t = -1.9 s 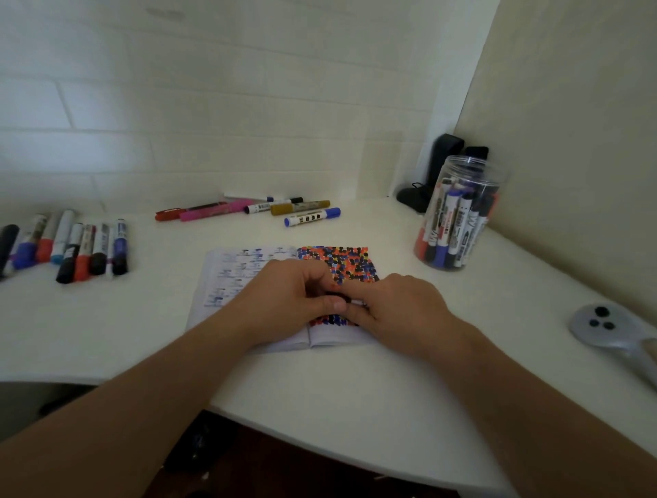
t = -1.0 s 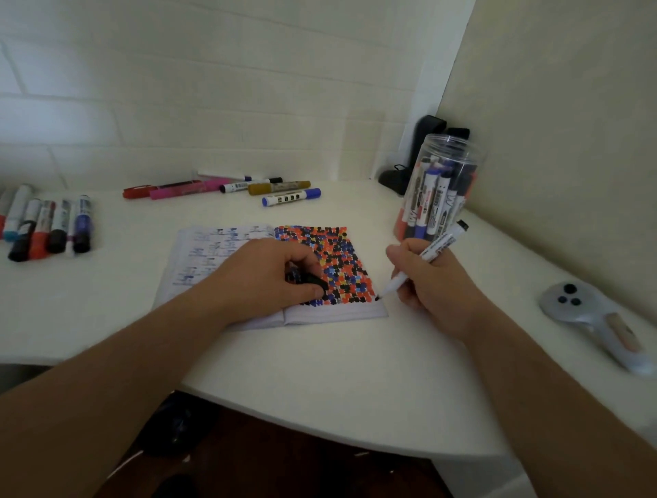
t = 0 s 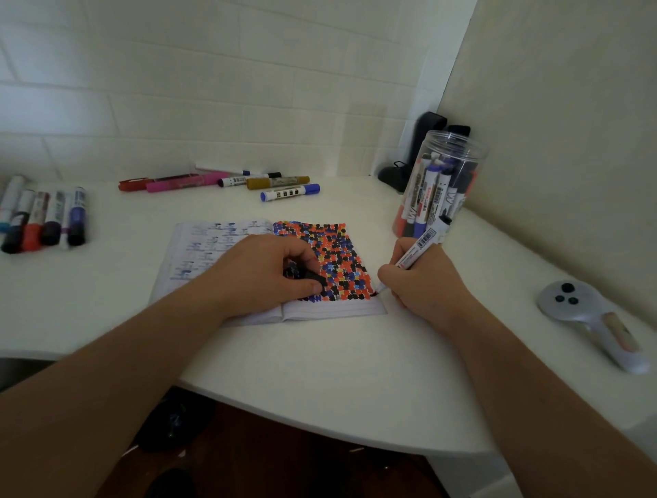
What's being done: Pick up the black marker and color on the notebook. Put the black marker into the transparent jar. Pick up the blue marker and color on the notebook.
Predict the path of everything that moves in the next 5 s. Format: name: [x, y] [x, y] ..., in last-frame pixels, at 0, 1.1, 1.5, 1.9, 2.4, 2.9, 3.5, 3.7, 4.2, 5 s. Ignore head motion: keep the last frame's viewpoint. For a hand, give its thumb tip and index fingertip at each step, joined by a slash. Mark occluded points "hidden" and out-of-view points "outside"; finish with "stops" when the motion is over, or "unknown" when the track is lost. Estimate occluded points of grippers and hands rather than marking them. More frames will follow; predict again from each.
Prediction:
white marker with black cap: [413, 255] [416, 254] [414, 254] [392, 209] [374, 228] [355, 238] [407, 186] [470, 93] [469, 140] hidden
left hand: [323, 286]/[318, 271] [323, 286]/[318, 272] [323, 282]/[319, 270] [309, 251]/[310, 241] [317, 259]/[314, 248] [304, 246]/[312, 243] [323, 259]/[323, 242] [316, 258]/[322, 255] stops
right hand: [384, 272]/[400, 276] [389, 270]/[400, 274] [385, 271]/[398, 275] [348, 219]/[362, 221] [338, 230]/[349, 235] [353, 220]/[328, 237] [378, 208]/[366, 204] [473, 123]/[485, 111] [492, 104]/[473, 111] [516, 106]/[496, 96]

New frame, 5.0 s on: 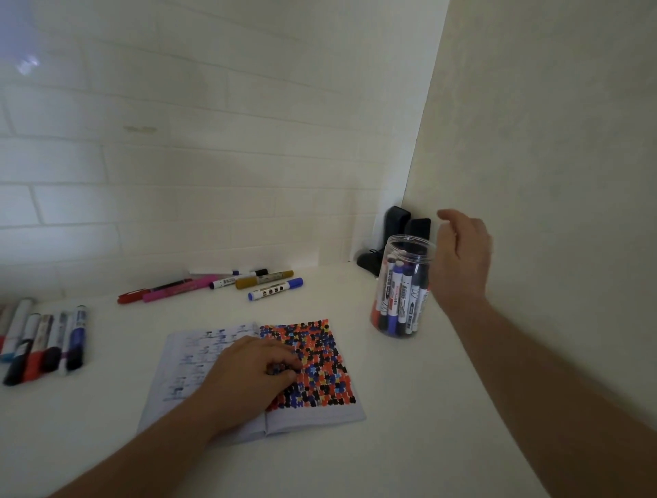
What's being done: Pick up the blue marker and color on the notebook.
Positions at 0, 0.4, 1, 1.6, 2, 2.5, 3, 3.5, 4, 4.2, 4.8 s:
white marker with blue cap: [276, 289] [276, 289] [281, 282] [316, 306] [305, 366] [313, 358] [386, 290] [326, 360] [315, 368] stops
left hand: [297, 365]/[306, 357] [266, 312]/[272, 302] [275, 289]/[266, 298] [261, 324]/[279, 333] [286, 358]/[276, 360] [282, 353]/[280, 350] [292, 376]/[301, 355] [268, 366]/[290, 354] [282, 396]/[287, 356] stops
right hand: [451, 228]/[436, 218] [316, 326]/[309, 306] [315, 317]/[311, 304] [313, 311]/[297, 306] [275, 369]/[283, 361] [276, 387]/[304, 346] [365, 310]/[361, 281] [288, 381]/[302, 379] [285, 384]/[305, 384] stops

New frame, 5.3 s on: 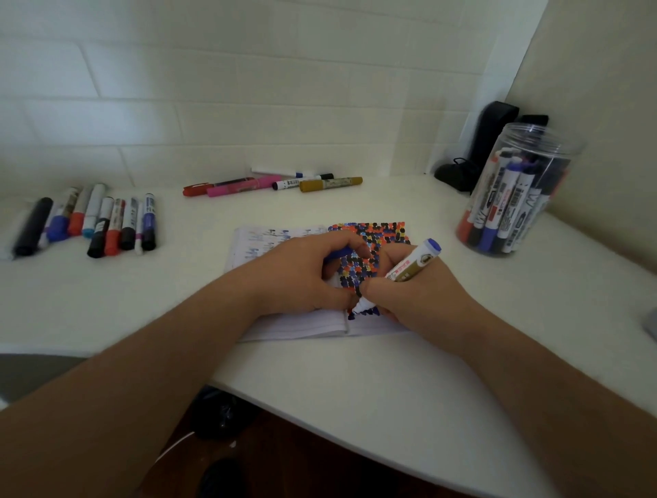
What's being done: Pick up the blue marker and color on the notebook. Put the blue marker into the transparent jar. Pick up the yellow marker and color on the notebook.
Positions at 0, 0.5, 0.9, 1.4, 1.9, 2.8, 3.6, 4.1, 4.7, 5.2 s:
white marker with blue cap: [397, 274] [399, 273] [398, 277] [434, 232] [407, 243] [366, 254] [541, 146] [574, 107] hidden hidden
left hand: [357, 296]/[369, 254] [359, 296]/[368, 252] [362, 297]/[368, 251] [332, 243]/[341, 226] [340, 251]/[351, 247] [330, 248]/[343, 240] [342, 266]/[363, 272] [336, 265]/[359, 266] [333, 263]/[361, 269] [330, 266]/[356, 269]
right hand: [366, 286]/[388, 289] [369, 284]/[392, 288] [368, 289]/[394, 290] [431, 213]/[411, 225] [421, 232]/[402, 237] [377, 252]/[366, 257] [543, 137]/[592, 74] [587, 89]/[591, 48] [546, 122]/[555, 143] [402, 196]/[384, 197]

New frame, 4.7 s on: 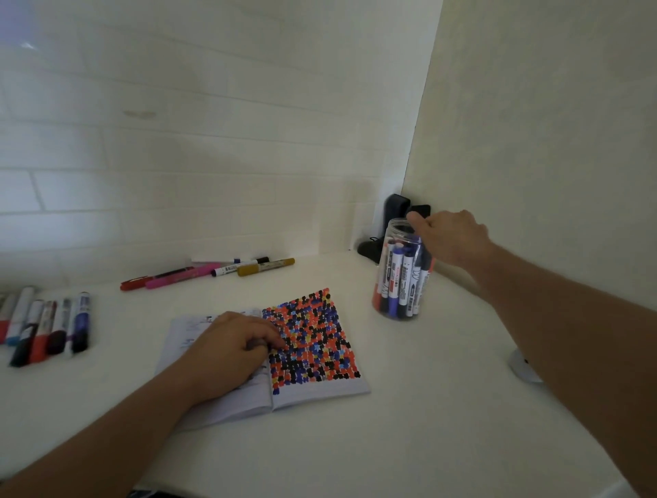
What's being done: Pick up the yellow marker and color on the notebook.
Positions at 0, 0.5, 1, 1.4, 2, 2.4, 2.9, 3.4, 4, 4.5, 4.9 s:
mustard-yellow marker: [266, 266] [266, 266] [266, 266] [266, 257] [331, 306] [325, 314] [327, 317] [331, 330] [322, 337] stops
left hand: [263, 343]/[286, 346] [260, 346]/[283, 346] [250, 269]/[250, 260] [255, 259]/[242, 272] [286, 294]/[290, 312] [295, 331]/[293, 330] [298, 331]/[296, 332] [286, 369]/[295, 354] [286, 370]/[295, 331] stops
right hand: [412, 220]/[424, 232] [314, 282]/[302, 282] [319, 282]/[302, 310] [305, 302]/[301, 314] [307, 294]/[307, 309] [294, 311]/[305, 321] [294, 318]/[311, 324] [291, 364]/[302, 358] stops

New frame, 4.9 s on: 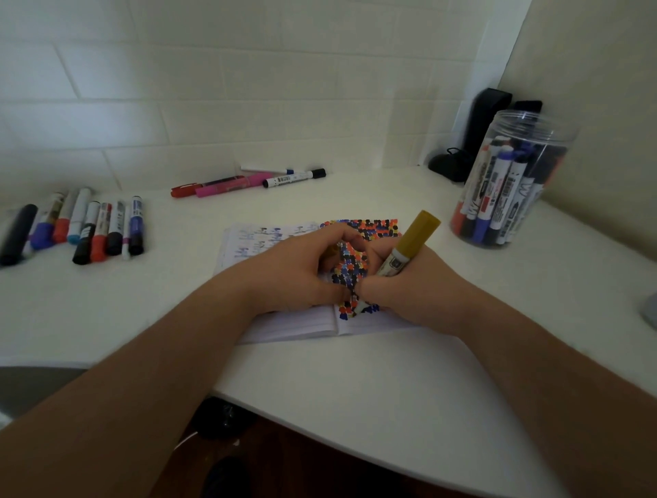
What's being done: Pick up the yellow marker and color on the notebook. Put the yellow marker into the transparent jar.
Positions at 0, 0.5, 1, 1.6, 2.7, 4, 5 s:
mustard-yellow marker: [397, 260] [400, 257] [435, 226] [406, 227] [371, 236] outside [553, 98]
left hand: [350, 292]/[363, 246] [350, 292]/[363, 245] [349, 291]/[353, 238] [335, 251]/[335, 238] [319, 219]/[323, 240] [342, 258]/[365, 261] [339, 257]/[362, 259]
right hand: [356, 287]/[376, 282] [358, 281]/[379, 279] [379, 240]/[400, 239] [413, 216]/[381, 225] [385, 229]/[373, 238] outside [555, 73]/[565, 36]

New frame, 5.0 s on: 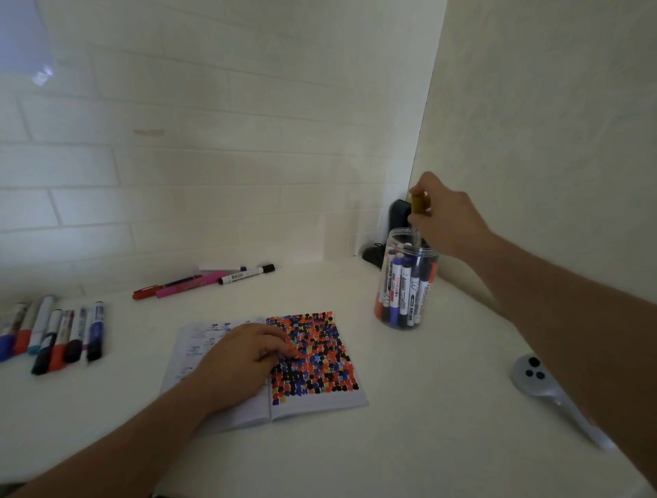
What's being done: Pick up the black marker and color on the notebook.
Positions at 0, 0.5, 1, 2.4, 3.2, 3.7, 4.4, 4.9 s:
mustard-yellow marker: [417, 229] [417, 258] stops
white marker with black cap: [246, 274] [246, 274] [246, 274] [333, 314] [349, 316] [335, 343] [327, 352] [329, 351]
left hand: [278, 348]/[297, 349] [278, 349]/[297, 354] [249, 298]/[265, 298] [306, 334]/[304, 319] [291, 338]/[288, 327] [283, 374]/[287, 343] [282, 384]/[290, 337] [280, 382]/[291, 336]
right hand: [416, 213]/[416, 193] [446, 223]/[430, 213] [318, 303]/[311, 295] [314, 303]/[307, 316] [316, 312]/[317, 325] [293, 375]/[305, 368] stops

